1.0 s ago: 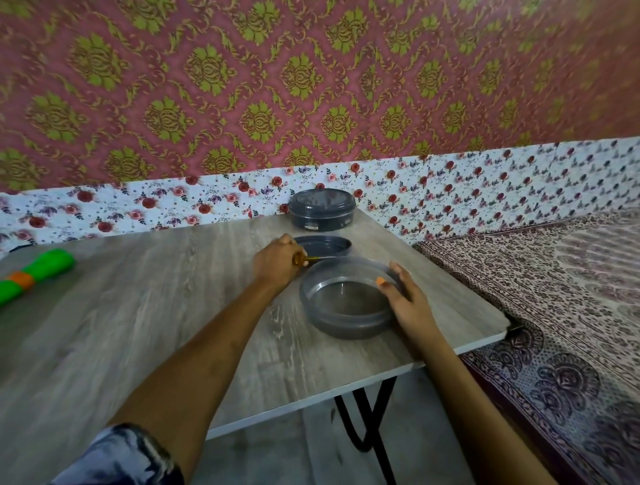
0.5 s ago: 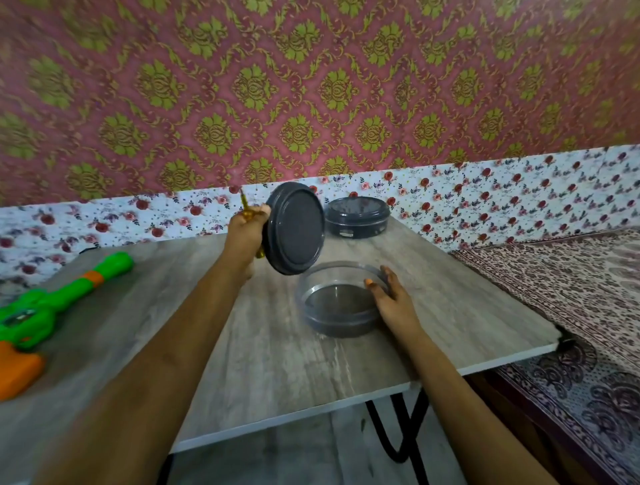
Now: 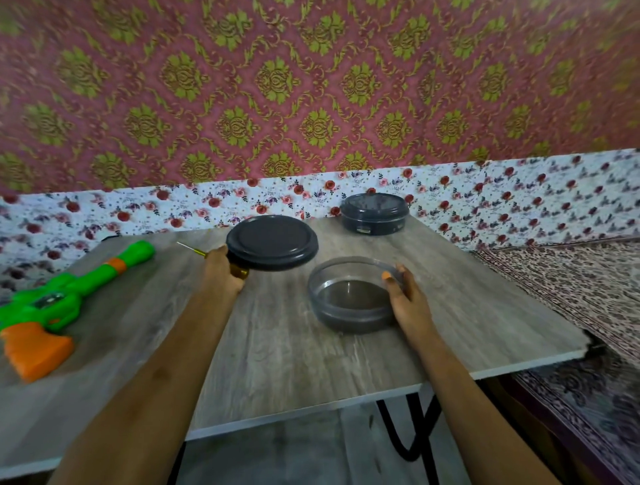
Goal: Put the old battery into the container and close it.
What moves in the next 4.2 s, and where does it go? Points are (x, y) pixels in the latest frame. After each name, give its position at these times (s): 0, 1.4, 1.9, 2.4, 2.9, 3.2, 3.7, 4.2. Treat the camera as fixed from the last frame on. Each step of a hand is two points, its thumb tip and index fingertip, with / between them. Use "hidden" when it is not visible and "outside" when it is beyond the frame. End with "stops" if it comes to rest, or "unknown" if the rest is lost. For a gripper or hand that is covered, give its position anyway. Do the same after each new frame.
translucent grey round container: (355, 295) (357, 317) (358, 318) (341, 307) (286, 280) (280, 256) (275, 201) (302, 212)
dark grey round lid: (272, 242) (358, 279) (358, 279) (341, 270) (281, 248) (277, 223) (273, 165) (302, 179)
yellow screwdriver: (208, 256) (310, 263) (307, 264) (282, 258) (233, 246) (231, 224) (218, 167) (257, 177)
left hand: (236, 249)/(242, 242) (334, 264)/(324, 271) (335, 267)/(323, 273) (318, 253)/(304, 262) (260, 241)/(259, 249) (254, 216)/(254, 228) (246, 155)/(245, 173) (281, 171)/(279, 184)
right hand: (384, 271)/(398, 261) (387, 277)/(382, 276) (388, 273)/(386, 274) (370, 268)/(368, 269) (307, 236)/(302, 242) (303, 205)/(299, 214) (345, 165)/(342, 186) (375, 198)/(380, 219)

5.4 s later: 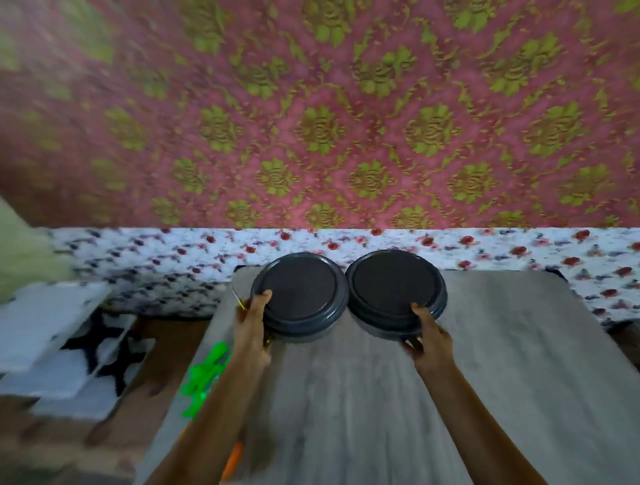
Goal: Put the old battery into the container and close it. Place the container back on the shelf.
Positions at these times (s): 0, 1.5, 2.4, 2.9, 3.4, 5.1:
translucent grey round container: (300, 331) outside outside outside outside hidden
dark grey round lid: (299, 290) outside outside outside outside hidden
dark grey lidded container: (395, 292) (27, 345) (35, 313) stops
yellow screwdriver: (242, 305) outside outside outside hidden outside
white plastic drawer: (65, 375) (65, 375) (65, 375) (65, 375) (65, 375) (22, 376)
left hand: (271, 292)/(268, 292) outside outside outside outside outside
right hand: (408, 307)/(410, 316) outside/(47, 356) (16, 307)/(45, 319) (24, 332)/(1, 338) outside outside/(3, 383)

